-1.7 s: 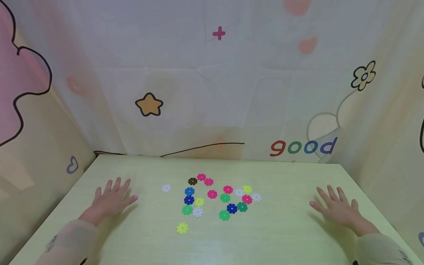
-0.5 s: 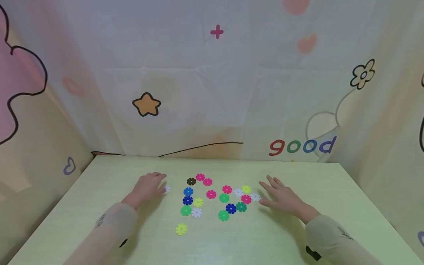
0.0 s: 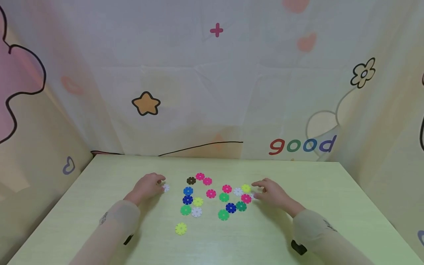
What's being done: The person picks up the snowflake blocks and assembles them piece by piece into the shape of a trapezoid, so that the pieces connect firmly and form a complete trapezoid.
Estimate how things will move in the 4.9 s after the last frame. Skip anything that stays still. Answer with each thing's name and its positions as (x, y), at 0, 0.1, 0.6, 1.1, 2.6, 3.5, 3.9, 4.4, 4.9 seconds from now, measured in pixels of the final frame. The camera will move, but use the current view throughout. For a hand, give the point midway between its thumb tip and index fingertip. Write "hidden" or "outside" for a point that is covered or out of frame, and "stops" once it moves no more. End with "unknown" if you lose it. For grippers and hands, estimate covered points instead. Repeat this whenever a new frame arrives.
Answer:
white snowflake block: (166, 188) (166, 188) (165, 188) (165, 188) (187, 192) (205, 205) (210, 207) (211, 209) (211, 211)
white snowflake block: (255, 197) (255, 197) (254, 196) (255, 197) (239, 198) (222, 206) (219, 207) stops
left hand: (171, 181) (171, 182) (171, 183) (171, 184) (191, 189) (209, 202) (212, 204) (213, 205) (213, 208)
right hand: (252, 187) (251, 187) (252, 190) (253, 192) (239, 191) (223, 198) (221, 199) (222, 199) (222, 202)

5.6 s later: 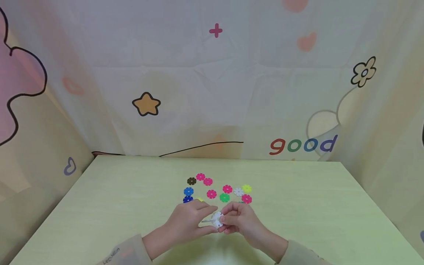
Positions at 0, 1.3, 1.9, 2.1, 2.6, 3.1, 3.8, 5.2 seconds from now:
white snowflake block: (208, 221) (196, 217) (195, 217) (195, 217) (195, 213) (199, 211) (199, 214) (201, 214)
white snowflake block: (217, 219) (205, 217) (205, 218) (204, 217) (205, 213) (209, 211) (211, 214) (211, 213)
white snowflake block: (238, 191) (238, 191) (239, 190) (241, 190) (245, 186) (233, 201) (221, 212) (217, 210)
left hand: (220, 214) (209, 214) (208, 214) (208, 214) (208, 210) (212, 207) (214, 211) (217, 209)
right hand: (221, 210) (238, 186) (238, 188) (241, 186) (243, 181) (232, 195) (221, 205) (221, 206)

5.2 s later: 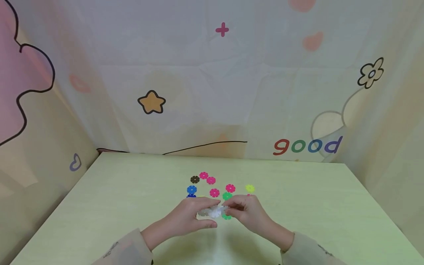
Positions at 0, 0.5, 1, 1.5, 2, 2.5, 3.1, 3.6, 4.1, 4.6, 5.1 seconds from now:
white snowflake block: (204, 213) (194, 210) (159, 200) (154, 200) (158, 200) (171, 205) hidden hidden hidden hidden hidden
white snowflake block: (215, 212) (203, 209) (168, 199) (163, 199) (167, 200) (181, 204) (195, 208) (199, 210) hidden hidden hidden
white snowflake block: (222, 209) (211, 206) (174, 196) (170, 196) (173, 197) (188, 201) (202, 205) (206, 208) (210, 214) (212, 218) (214, 218)
white snowflake block: hidden hidden (200, 211) (199, 210) (199, 211) (212, 211) (217, 204) (216, 208) (219, 214) (222, 219) (222, 219)
left hand: (221, 208) (209, 204) (178, 195) (173, 195) (177, 195) (190, 200) (203, 203) (206, 206) (210, 212) (213, 214) (215, 215)
right hand: (224, 205) (216, 201) (204, 205) (201, 205) (201, 207) (214, 205) (219, 196) (217, 199) (220, 205) (223, 209) (223, 209)

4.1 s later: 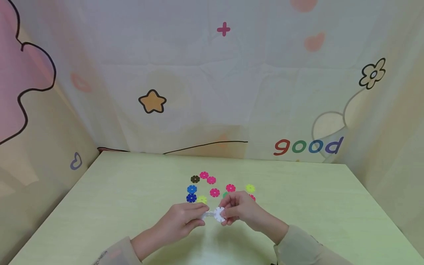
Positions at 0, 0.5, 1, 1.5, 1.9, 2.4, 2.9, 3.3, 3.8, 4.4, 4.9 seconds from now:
white snowflake block: (210, 213) (212, 218) (214, 218) (211, 216) (206, 216) (182, 206) (182, 208) (182, 208) (186, 206) (195, 205) (198, 207)
white snowflake block: (219, 214) (222, 219) (222, 219) (219, 217) (214, 216) (191, 205) (192, 207) (191, 208) (195, 205) (204, 206) (207, 208)
pink snowflake block: (231, 188) (231, 188) (231, 188) (231, 188) (231, 188) (231, 188) (230, 187) (231, 186) (235, 184) (222, 202) (217, 208)
left hand: (210, 211) (214, 214) (215, 215) (218, 213) (215, 211) (193, 203) (193, 204) (193, 204) (198, 203) (206, 203) (208, 205)
right hand: (220, 205) (223, 209) (223, 209) (221, 207) (217, 206) (227, 182) (229, 184) (231, 183) (235, 180) (223, 197) (218, 202)

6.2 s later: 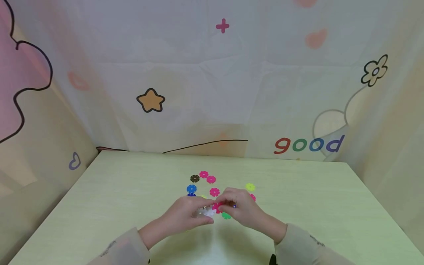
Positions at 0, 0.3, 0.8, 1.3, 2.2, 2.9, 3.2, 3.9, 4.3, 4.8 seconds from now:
white snowflake block: (209, 212) (209, 211) (197, 204) (194, 202) (196, 202) hidden hidden hidden hidden hidden
pink snowflake block: (217, 208) (216, 207) (205, 199) (202, 198) (204, 198) (209, 199) (210, 200) (211, 202) (212, 201) (212, 205)
pink snowflake block: (252, 197) (252, 197) (252, 197) (250, 198) (250, 191) (225, 201) (222, 203) (221, 205) stops
left hand: (218, 208) (217, 208) (207, 197) (205, 195) (206, 194) (210, 196) (212, 196) (212, 198) stops
right hand: (217, 202) (219, 200) (247, 184) (249, 191) (250, 186) (227, 197) (224, 200) (222, 203) stops

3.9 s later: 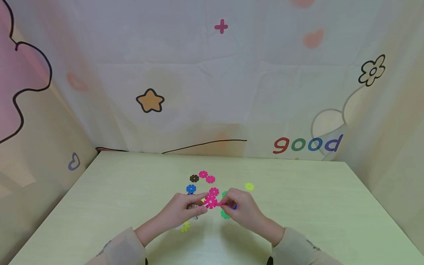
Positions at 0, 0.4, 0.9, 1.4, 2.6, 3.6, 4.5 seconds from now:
white snowflake block: hidden (179, 229) (179, 232) (176, 236) (160, 227) (165, 227) (167, 230)
pink snowflake block: (211, 202) (211, 201) (212, 204) (202, 203) (185, 196) (191, 194) (196, 197)
pink snowflake block: (220, 204) (220, 204) (221, 206) (212, 202) (193, 195) (200, 193) (205, 198)
left hand: (212, 197) (213, 197) (214, 200) (209, 197) (193, 190) (198, 188) (203, 191)
right hand: (222, 202) (222, 202) (221, 203) (216, 198) (217, 189) (218, 186) (217, 191)

